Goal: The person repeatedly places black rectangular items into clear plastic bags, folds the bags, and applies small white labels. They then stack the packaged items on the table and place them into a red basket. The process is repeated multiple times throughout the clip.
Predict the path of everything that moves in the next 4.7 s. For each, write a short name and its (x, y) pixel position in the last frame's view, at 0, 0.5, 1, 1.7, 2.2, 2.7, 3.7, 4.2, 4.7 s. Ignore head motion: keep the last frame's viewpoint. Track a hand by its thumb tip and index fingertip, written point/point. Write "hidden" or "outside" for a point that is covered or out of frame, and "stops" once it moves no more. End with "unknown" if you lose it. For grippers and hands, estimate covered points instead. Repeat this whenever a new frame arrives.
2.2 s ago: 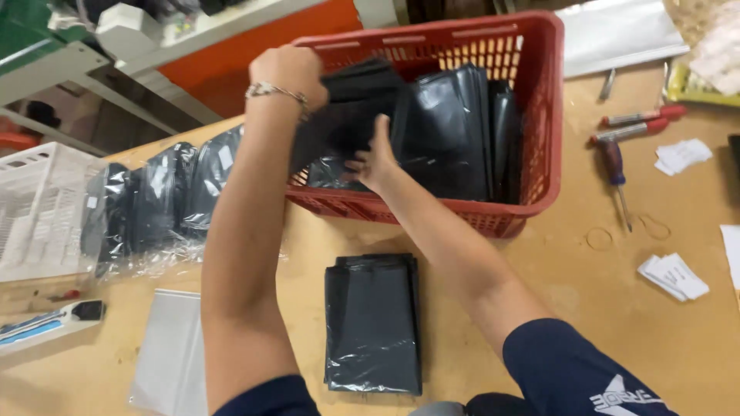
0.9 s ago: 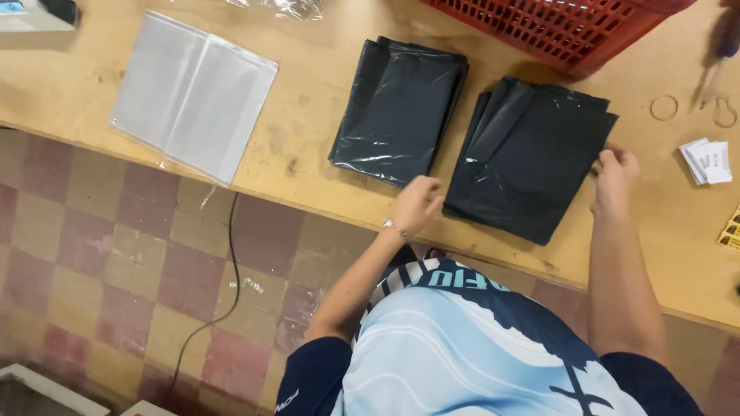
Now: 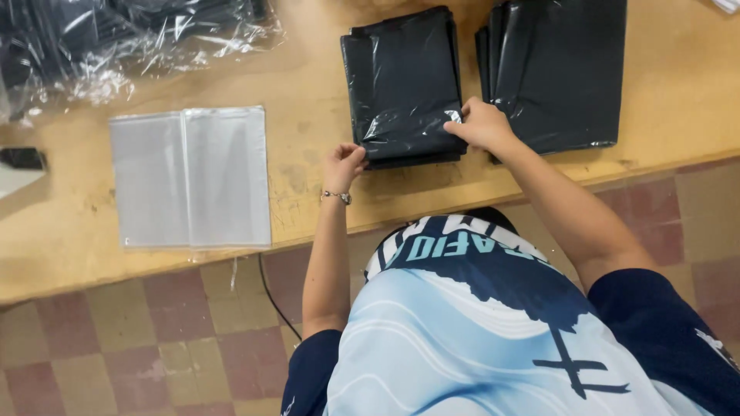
folded black plastic bundle: hidden hidden hidden hidden hidden hidden (562, 61) (596, 55) (389, 74)
left hand: (364, 149)/(359, 147) (366, 119)/(355, 121) (356, 118)/(352, 144) (357, 131)/(352, 147) (354, 132)/(349, 143) (376, 134)/(357, 109) (513, 81)/(480, 76) (558, 79)/(549, 70) (334, 66)/(336, 89)
right hand: (444, 129)/(464, 116) (427, 99)/(447, 107) (444, 102)/(456, 101) (445, 117)/(465, 117) (436, 125)/(447, 115) (438, 125)/(449, 108) (579, 115)/(599, 105) (582, 92)/(604, 85) (426, 52)/(451, 59)

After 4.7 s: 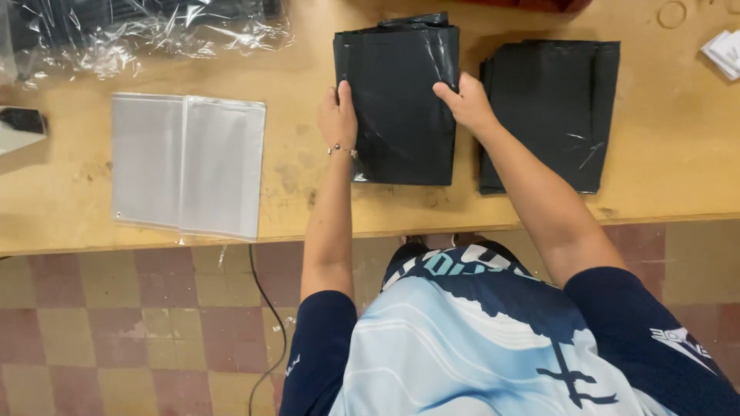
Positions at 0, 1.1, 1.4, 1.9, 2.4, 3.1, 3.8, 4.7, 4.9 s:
stack of folded black plastic bags: (400, 121) (400, 121) (400, 121) (400, 121) (400, 121) (401, 117) (402, 110) (400, 106) (403, 103)
folded black plastic bundle: (395, 102) (406, 116) (406, 116) hidden hidden hidden hidden hidden hidden
folded black plastic bundle: (553, 113) (543, 125) (557, 143) (432, 119) (399, 103) (401, 115) (404, 109) (404, 107) (408, 103)
left hand: (343, 83)/(343, 105) (507, 153)/(486, 153) (560, 161)/(549, 160) (367, 145)/(368, 147) (339, 139)/(341, 149) (343, 172)/(349, 167) (410, 186)/(411, 170) (420, 182)/(407, 167) (421, 185)/(408, 166)
right hand: (436, 82)/(459, 92) (577, 160)/(594, 159) (574, 149)/(581, 154) (491, 76)/(485, 81) (459, 52)/(463, 70) (450, 128)/(463, 123) (445, 167)/(453, 168) (452, 154)/(451, 171) (453, 148)/(448, 165)

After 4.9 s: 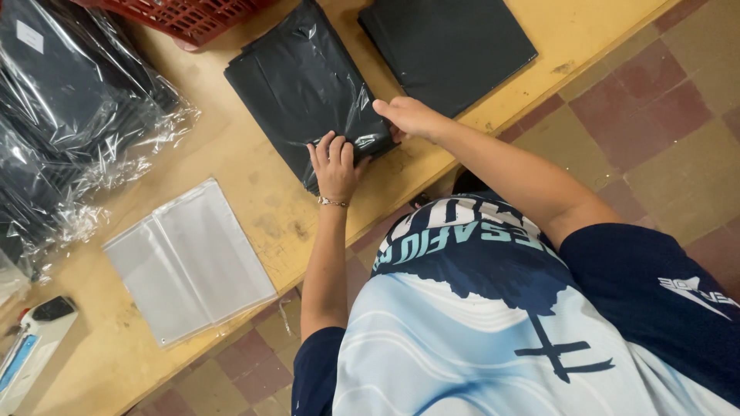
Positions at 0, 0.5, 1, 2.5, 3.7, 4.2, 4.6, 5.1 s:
stack of folded black plastic bags: (310, 95) (312, 96) (332, 105) (401, 76) stops
folded black plastic bundle: (310, 92) (310, 94) (320, 109) hidden hidden hidden hidden hidden
clear plastic bag: hidden hidden hidden (169, 288) (182, 287) (183, 278) (177, 282) (181, 277)
left hand: (373, 154)/(350, 145) (375, 164)/(350, 144) (324, 181)/(317, 177) (221, 280)/(221, 283) (185, 326)/(181, 344) (177, 330)/(174, 340) (175, 335)/(170, 339) (177, 345)/(171, 340)
right hand: (373, 103)/(384, 121) (376, 105)/(388, 119) (353, 139)/(381, 128) (215, 270)/(238, 270) (190, 281)/(194, 281) (207, 269)/(212, 270) (194, 286)/(198, 285) (214, 345)/(180, 346)

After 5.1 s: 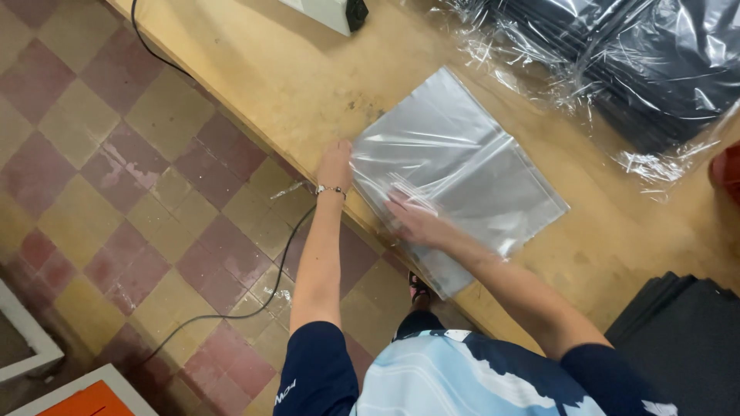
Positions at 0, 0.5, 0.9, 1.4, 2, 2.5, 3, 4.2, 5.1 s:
clear plastic bag: (456, 176) (459, 173) (462, 174) (461, 174) (461, 175) (461, 174) (461, 174) (450, 183) outside
left hand: (343, 159)/(348, 152) (348, 159)/(351, 154) (347, 162)/(351, 158) (349, 165)/(350, 163) (348, 163)/(349, 161) (349, 156)/(349, 158) (346, 164)/(347, 158) (408, 193)/(404, 149) outside
right hand: (391, 236)/(381, 196) (373, 214)/(365, 179) (375, 214)/(369, 180) (375, 214)/(371, 180) (376, 214)/(367, 178) (374, 212)/(367, 176) (374, 211)/(367, 175) (493, 201)/(497, 194) outside

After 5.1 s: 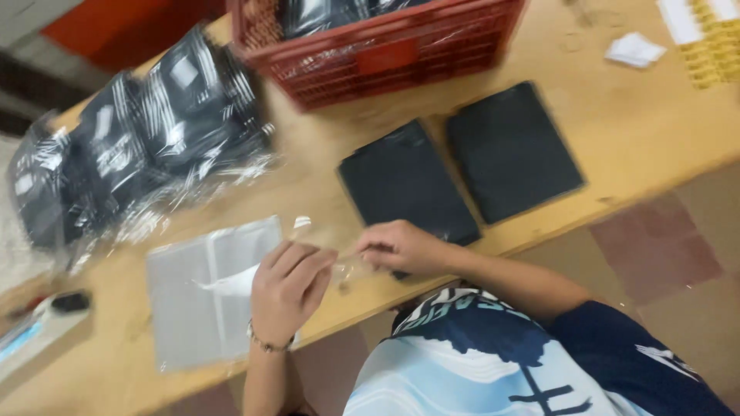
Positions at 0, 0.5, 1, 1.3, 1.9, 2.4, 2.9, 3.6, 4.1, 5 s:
clear plastic bag: (318, 257) (451, 262) (510, 205) (454, 228) (436, 211) (434, 215) (420, 205) (427, 197) (411, 184) (374, 112)
right hand: (360, 258)/(359, 256) (476, 224)/(502, 220) (536, 276)/(540, 283) (447, 267)/(461, 276) (431, 276)/(431, 269) (435, 276)/(444, 266) (447, 242)/(469, 248) (435, 232)/(451, 233) (499, 177)/(517, 189) (431, 99)/(440, 99)

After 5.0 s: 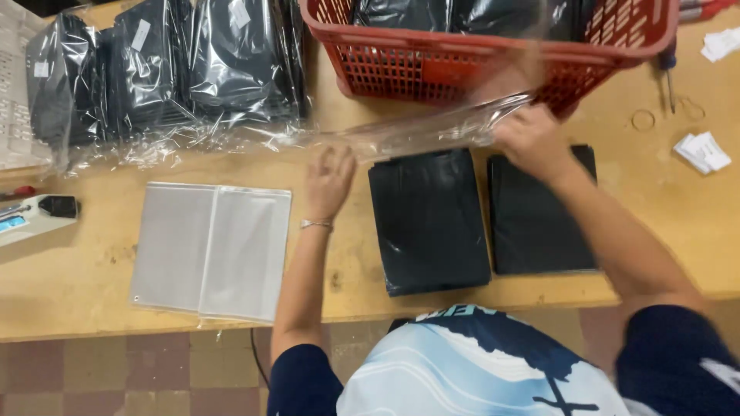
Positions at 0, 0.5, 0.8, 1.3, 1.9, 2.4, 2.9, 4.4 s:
stack of folded black plastic bags: (429, 222) (427, 220) (430, 232) (426, 231) (425, 233) (428, 234) (427, 240) (397, 226)
clear plastic bag: (428, 125) (404, 122) (406, 133) (415, 130) (415, 137) (419, 150) (418, 162) (399, 177)
left hand: (350, 160)/(352, 156) (369, 177)/(369, 175) (381, 178)/(375, 186) (368, 183)/(372, 194) (376, 190)/(367, 196) (367, 217)/(369, 217) (371, 223)/(365, 226) (258, 170)/(262, 207)
right hand: (489, 134)/(498, 137) (467, 158)/(457, 144) (470, 166)/(465, 166) (469, 173)/(470, 182) (458, 177)/(479, 185) (479, 182)/(478, 171) (473, 202)/(470, 208) (519, 70)/(545, 108)

